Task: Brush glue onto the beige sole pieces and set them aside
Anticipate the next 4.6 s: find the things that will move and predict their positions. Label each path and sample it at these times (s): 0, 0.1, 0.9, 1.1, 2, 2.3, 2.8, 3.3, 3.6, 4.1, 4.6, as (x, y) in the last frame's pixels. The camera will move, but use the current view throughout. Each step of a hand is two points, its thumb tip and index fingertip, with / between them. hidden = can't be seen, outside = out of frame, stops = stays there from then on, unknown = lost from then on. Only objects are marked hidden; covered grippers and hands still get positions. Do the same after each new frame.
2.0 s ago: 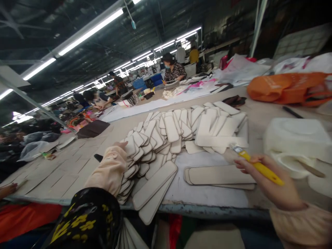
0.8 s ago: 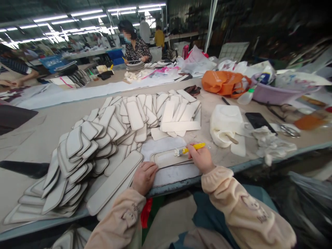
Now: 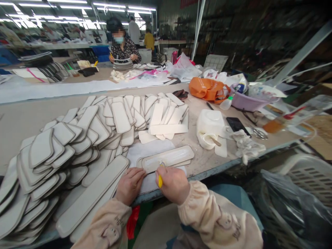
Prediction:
yellow-handled glue brush: (161, 176) (159, 173) (188, 151) (204, 147) (174, 171) (178, 162) (171, 165) (162, 173) (174, 159) (224, 139) (236, 138)
left hand: (144, 175)/(146, 173) (144, 175)/(146, 173) (145, 175)/(147, 173) (144, 175)/(146, 174) (144, 175)/(147, 173) (144, 175)/(146, 173) (144, 175)/(147, 174) (145, 175)/(147, 174) (145, 176)/(147, 174) (143, 156)/(142, 154) (157, 134)/(156, 129)
right hand: (159, 174)/(159, 175) (157, 170)/(157, 172) (187, 149)/(185, 152) (200, 144)/(198, 146) (174, 168)/(174, 169) (181, 162)/(179, 163) (174, 165)/(172, 166) (156, 174)/(154, 173) (173, 155)/(171, 161) (222, 135)/(216, 138) (237, 133)/(228, 136)

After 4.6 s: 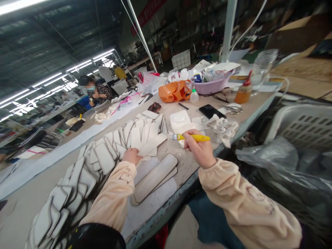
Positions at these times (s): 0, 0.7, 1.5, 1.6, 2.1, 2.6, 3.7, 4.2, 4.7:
yellow-handled glue brush: (189, 138) (172, 145) (169, 152) (169, 152) (169, 153) (171, 153) (154, 179) (172, 160) (167, 154)
beige dark-edged sole piece: (156, 177) (156, 177) (156, 177) (156, 177) (156, 177) (156, 177) (156, 177) (156, 177) (147, 180)
cream insert strip: (151, 145) (145, 174) (152, 177) (152, 177) (153, 176) (152, 178) (152, 178) (152, 178) (146, 180)
left hand: (142, 156)/(139, 152) (129, 189)/(124, 185) (130, 204)/(133, 199) (131, 204)/(134, 200) (131, 207)/(138, 197) (131, 207)/(139, 197) (132, 206)/(139, 197) (132, 205)/(139, 196) (127, 201)/(127, 190)
right hand: (186, 134)/(184, 138) (164, 153)/(167, 146) (163, 159)/(167, 152) (163, 159)/(167, 153) (164, 158)/(167, 153) (169, 159)/(169, 154) (152, 188)/(152, 182) (169, 165)/(169, 162) (160, 161)/(164, 155)

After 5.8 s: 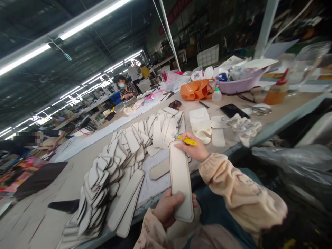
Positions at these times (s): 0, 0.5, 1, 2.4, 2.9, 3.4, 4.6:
yellow-handled glue brush: (186, 140) (186, 141) (184, 141) hidden hidden (180, 145) (203, 132)
beige dark-edged sole piece: (181, 181) (182, 182) (182, 183) hidden (134, 180) hidden hidden
cream insert strip: (181, 181) (182, 183) (183, 184) hidden (132, 180) hidden hidden
left hand: (184, 193)/(189, 192) (188, 199)/(191, 195) (190, 203)/(192, 197) unknown

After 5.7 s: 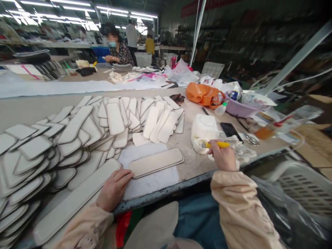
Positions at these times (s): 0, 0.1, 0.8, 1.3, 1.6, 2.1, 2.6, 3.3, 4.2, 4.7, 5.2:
yellow-handled glue brush: (215, 145) (218, 144) (215, 144) (145, 162) (162, 155) (182, 151) (152, 164) (188, 147) (146, 161) (178, 149) (191, 146)
right hand: (212, 140)/(208, 147) (216, 139)/(211, 144) (209, 140)/(206, 141) (143, 158)/(143, 162) (158, 152)/(158, 157) (178, 147)/(176, 153) (152, 159)/(151, 169) (186, 144)/(182, 148) (145, 156)/(143, 162) (175, 145)/(173, 151) (190, 141)/(187, 145)

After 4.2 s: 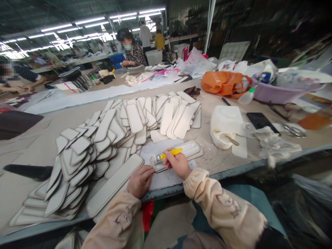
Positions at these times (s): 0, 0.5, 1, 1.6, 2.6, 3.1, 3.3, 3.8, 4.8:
yellow-handled glue brush: (166, 156) (197, 145) (212, 140) (253, 129) (263, 129) (263, 130) (237, 133) (200, 141) (199, 140)
cream insert strip: (183, 122) (183, 122) (183, 122) (183, 122) (186, 120) (186, 118) (192, 142) (175, 153) (175, 152)
left hand: (151, 174)/(156, 171) (151, 174)/(156, 171) (151, 174)/(155, 171) (177, 133)/(174, 131) (178, 129)/(178, 126) (176, 125)/(173, 125) (172, 145)/(171, 146) (158, 156)/(157, 151) (150, 173)/(157, 169)
right hand: (165, 151)/(163, 157) (193, 141)/(192, 146) (210, 136)/(206, 140) (264, 126)/(254, 127) (272, 124)/(256, 127) (258, 128)/(251, 126) (222, 136)/(229, 131) (190, 144)/(195, 140) (190, 144)/(195, 140)

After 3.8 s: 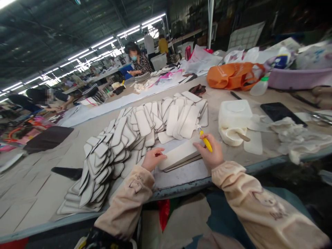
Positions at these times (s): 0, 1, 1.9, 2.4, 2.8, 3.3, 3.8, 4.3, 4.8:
yellow-handled glue brush: (205, 140) (205, 139) (204, 140) (206, 140) (206, 140) (208, 139) (209, 139) (220, 134) (216, 138)
beige dark-edged sole piece: (183, 157) (183, 157) (183, 157) (183, 157) (183, 157) (183, 157) (183, 157) (177, 154) (176, 144)
cream insert strip: (181, 152) (182, 152) (181, 154) (181, 154) (181, 154) (181, 154) (181, 154) (178, 153) (179, 143)
left hand: (166, 156)/(165, 151) (160, 172)/(166, 168) (160, 174)/(166, 169) (161, 173)/(165, 169) (160, 174)/(165, 169) (160, 174)/(165, 169) (164, 162)/(159, 159) (160, 154)/(156, 154) (156, 132)/(154, 130)
right hand: (195, 143)/(201, 139) (197, 143)/(201, 139) (196, 144)/(200, 140) (201, 144)/(202, 139) (201, 145)/(202, 139) (201, 144)/(204, 139) (201, 143)/(205, 138) (211, 139)/(215, 133) (205, 145)/(210, 138)

